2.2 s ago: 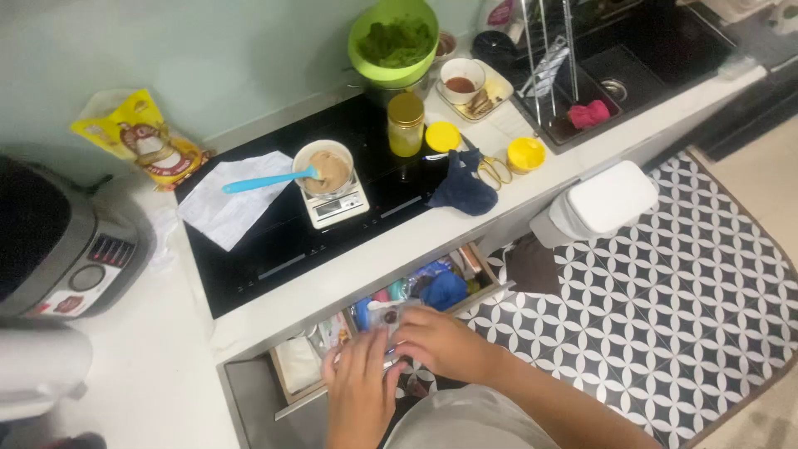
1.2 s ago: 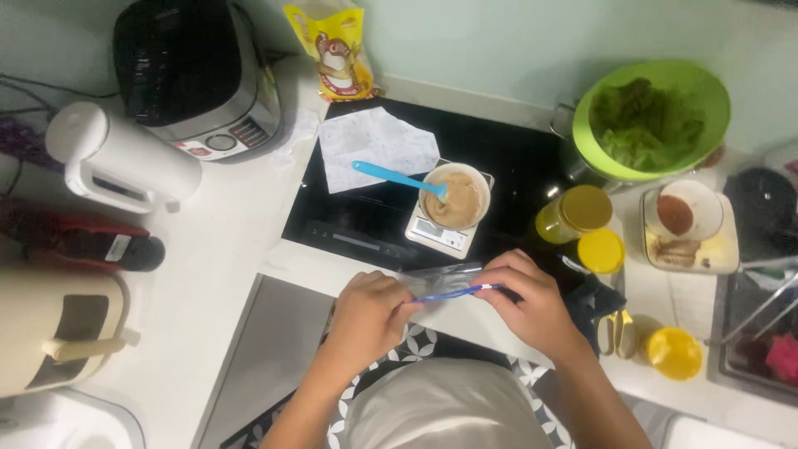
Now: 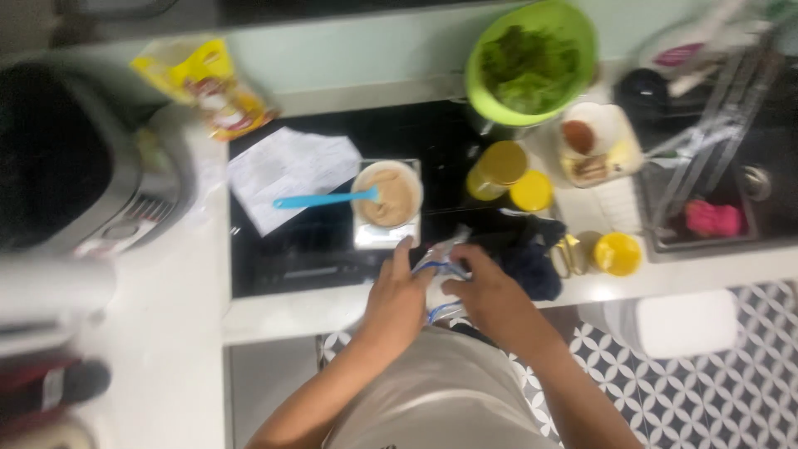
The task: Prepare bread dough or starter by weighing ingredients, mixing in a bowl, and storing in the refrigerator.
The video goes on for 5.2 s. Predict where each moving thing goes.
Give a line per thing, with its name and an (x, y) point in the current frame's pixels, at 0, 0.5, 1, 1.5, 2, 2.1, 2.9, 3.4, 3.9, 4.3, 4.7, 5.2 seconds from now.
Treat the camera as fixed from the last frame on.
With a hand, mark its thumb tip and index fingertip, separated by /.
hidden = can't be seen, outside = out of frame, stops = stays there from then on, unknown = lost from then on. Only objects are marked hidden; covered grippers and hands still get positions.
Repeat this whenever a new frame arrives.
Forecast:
clear zip bag with blue seal: (440, 277) (509, 290) (483, 244) (497, 267) (487, 261) (483, 256) (474, 231) (466, 254) stops
white floral bowl: (387, 195) (387, 195) (387, 195) (387, 195) (387, 195) (387, 195) (387, 195) (400, 203) (407, 199) (418, 203) (422, 194) (405, 185)
blue spatula: (330, 198) (330, 198) (330, 198) (330, 198) (330, 198) (330, 198) (334, 197) (368, 206) (365, 199) (397, 215) (372, 184) (351, 193)
left hand: (419, 305)/(434, 270) (433, 312)/(448, 274) (391, 257)/(403, 251) (455, 325)/(463, 303) (461, 311)/(458, 295) (461, 308)/(466, 287) (350, 211)/(355, 184) (345, 221)/(347, 220) (361, 216)/(351, 219) (381, 247)/(380, 210) (359, 206)/(365, 169) (337, 217)/(338, 213)
right hand: (466, 300)/(448, 295) (461, 341)/(477, 321) (459, 275)/(466, 267) (469, 308)/(473, 301) (483, 292)/(485, 281) (480, 289)/(480, 275) (487, 260)/(460, 248) (431, 181)/(417, 188) (454, 174)/(433, 165) (479, 164)/(432, 147) (463, 163)/(428, 140) (439, 153)/(413, 146)

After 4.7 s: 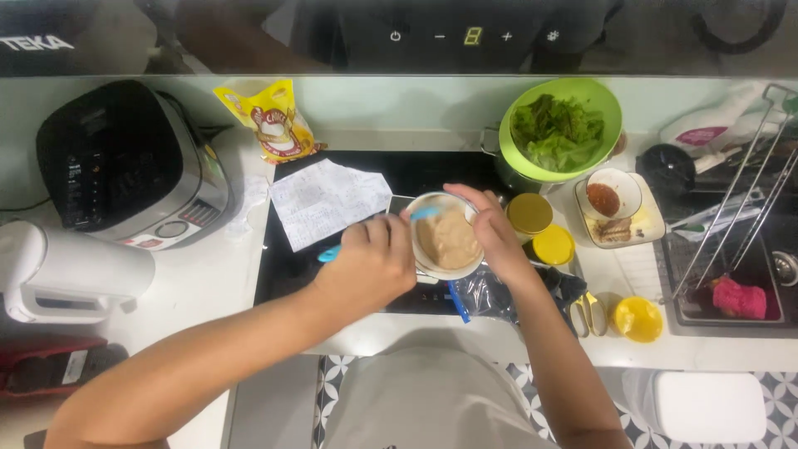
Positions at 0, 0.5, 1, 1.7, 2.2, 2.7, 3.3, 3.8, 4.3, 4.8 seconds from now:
clear zip bag with blue seal: (480, 294) (480, 294) (480, 294) (464, 282) (486, 299) (489, 307) (489, 314) (485, 302) (481, 346) (467, 333)
white floral bowl: (445, 234) (430, 229) (411, 236) stops
blue spatula: (407, 221) (381, 232) (373, 234) (373, 248) stops
left hand: (388, 243)/(397, 211) (365, 253)/(365, 249) (355, 243)/(363, 239) (449, 311)/(457, 306) (462, 337)/(468, 323) (466, 365)/(478, 350) (457, 393)/(471, 381) (466, 375)/(467, 357) (445, 391)/(455, 373) (438, 333)/(450, 332)
right hand: (482, 214)/(452, 192) (462, 205)/(438, 197) (437, 212)/(429, 228) (473, 315)/(467, 299) (499, 313)/(489, 301) (519, 362)/(518, 264) (495, 392)/(481, 323) (479, 384)/(479, 317) (468, 416)/(457, 348) (459, 398)/(459, 330)

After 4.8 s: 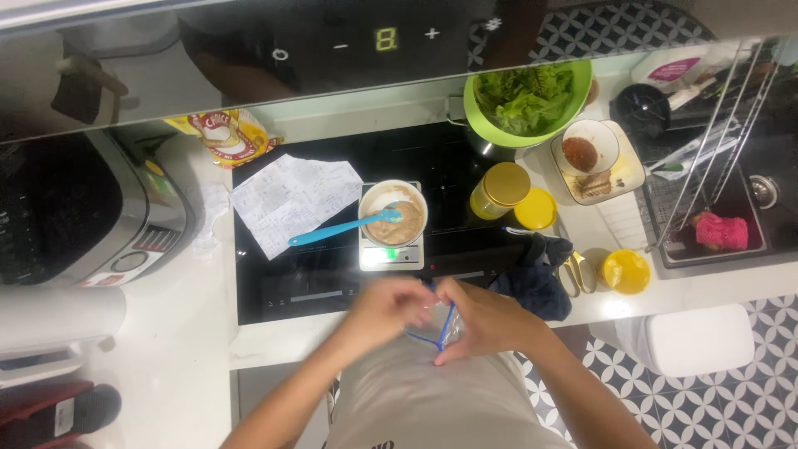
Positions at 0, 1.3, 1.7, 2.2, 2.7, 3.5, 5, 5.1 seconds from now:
clear zip bag with blue seal: (440, 322) (428, 292) (383, 318) (444, 349) outside (662, 386) (627, 365) (600, 373)
clear drinking glass: hidden hidden hidden hidden outside outside (789, 162) (786, 174)
left hand: (417, 305)/(430, 302) (399, 325)/(410, 287) (333, 345)/(350, 308) (455, 360)/(487, 349) outside (712, 410)/(739, 395) (685, 398)/(660, 367) (651, 412)/(622, 379)
right hand: (444, 367)/(439, 299) (416, 352)/(432, 295) (374, 369)/(382, 324) outside unknown

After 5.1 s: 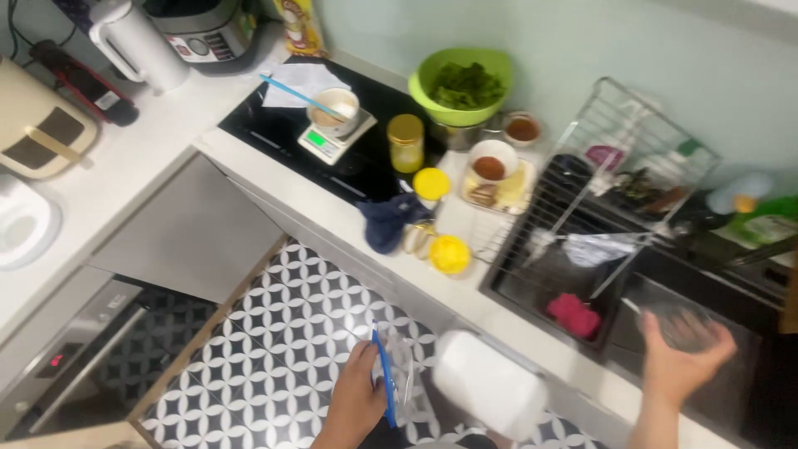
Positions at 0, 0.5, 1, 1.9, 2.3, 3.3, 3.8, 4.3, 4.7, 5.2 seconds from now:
clear zip bag with blue seal: (397, 377) (253, 253) (256, 140) (363, 172) (351, 166) (377, 189) (377, 194) (381, 198) (383, 199) (375, 199)
clear drinking glass: (685, 332) (372, 175) (356, 171) (360, 166) stops
left hand: (380, 389)/(381, 347) (239, 283)/(249, 228) (252, 170)/(258, 125) (350, 191)/(378, 174) (354, 190)/(376, 181) (376, 209)/(397, 194) (367, 211)/(391, 191) (368, 209)/(392, 192) (372, 213)/(390, 187) (368, 224)/(381, 195)
right hand: (648, 322)/(706, 326) (355, 186)/(381, 161) (347, 186)/(375, 154) (374, 198)/(378, 184) (353, 183)/(354, 179) (384, 206)/(392, 193) (391, 214)/(394, 193) (402, 210)/(411, 196) (406, 217)/(408, 208) (380, 222)/(382, 222)

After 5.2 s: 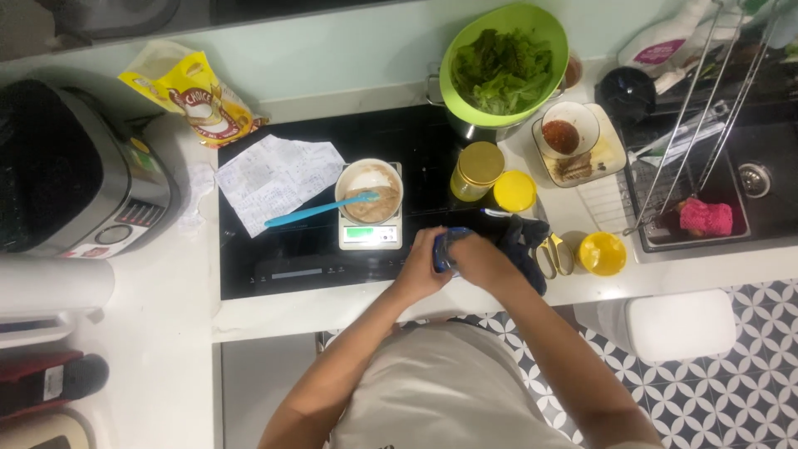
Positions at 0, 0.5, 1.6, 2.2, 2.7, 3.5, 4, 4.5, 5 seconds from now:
white floral bowl: (369, 192) (369, 192) (371, 189) (389, 203) (444, 207) (451, 220) stops
blue spatula: (323, 208) (323, 208) (329, 196) (360, 208) (396, 200) (418, 230) (426, 239) (432, 238) (423, 239)
left hand: (451, 273)/(441, 236) (461, 269)/(453, 219) (309, 215)/(321, 199) (350, 224)/(356, 202) (388, 228)/(396, 199) (398, 253)/(411, 225) (410, 256)/(427, 229) (411, 256)/(410, 243) (411, 261)/(416, 240)
right hand: (452, 259)/(452, 257) (445, 267)/(438, 255) (410, 179)/(402, 187) (432, 180)/(416, 171) (478, 197)/(471, 168) (468, 235)/(466, 198) (468, 240)/(466, 203) stops

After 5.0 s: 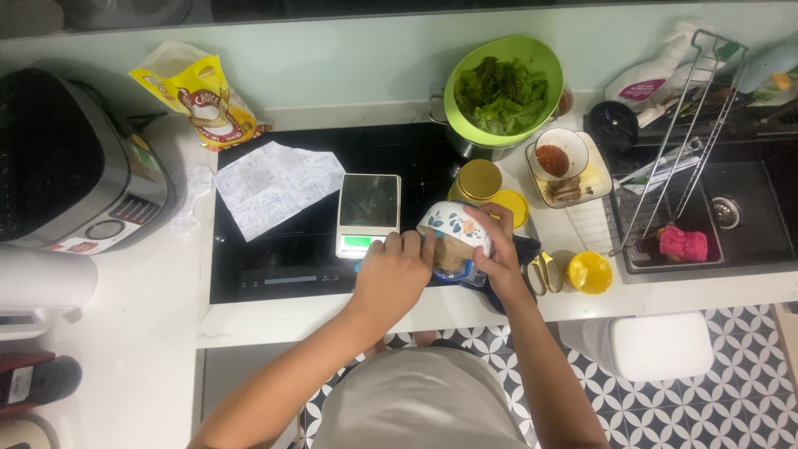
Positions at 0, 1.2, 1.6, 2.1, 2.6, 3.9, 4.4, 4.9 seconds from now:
white floral bowl: (455, 229) (460, 225) (470, 219) (556, 201) (504, 221) (530, 220) (539, 206) (525, 202)
blue spatula: (424, 243) (416, 258) (416, 254) (422, 255) (441, 247) (494, 251) (470, 202) (431, 229)
left hand: (411, 264)/(416, 244) (390, 274)/(404, 255) (394, 275)/(408, 251) (373, 295)/(406, 255) (409, 280)/(446, 230) (484, 275)/(469, 246) (437, 223)/(457, 191) (418, 251)/(436, 228)
right hand: (473, 248)/(468, 211) (474, 245)/(472, 210) (476, 237)/(480, 199) (604, 212)/(573, 173) (586, 212)/(511, 187) (615, 225)/(553, 171) (611, 177)/(568, 156) (581, 169)/(547, 147)

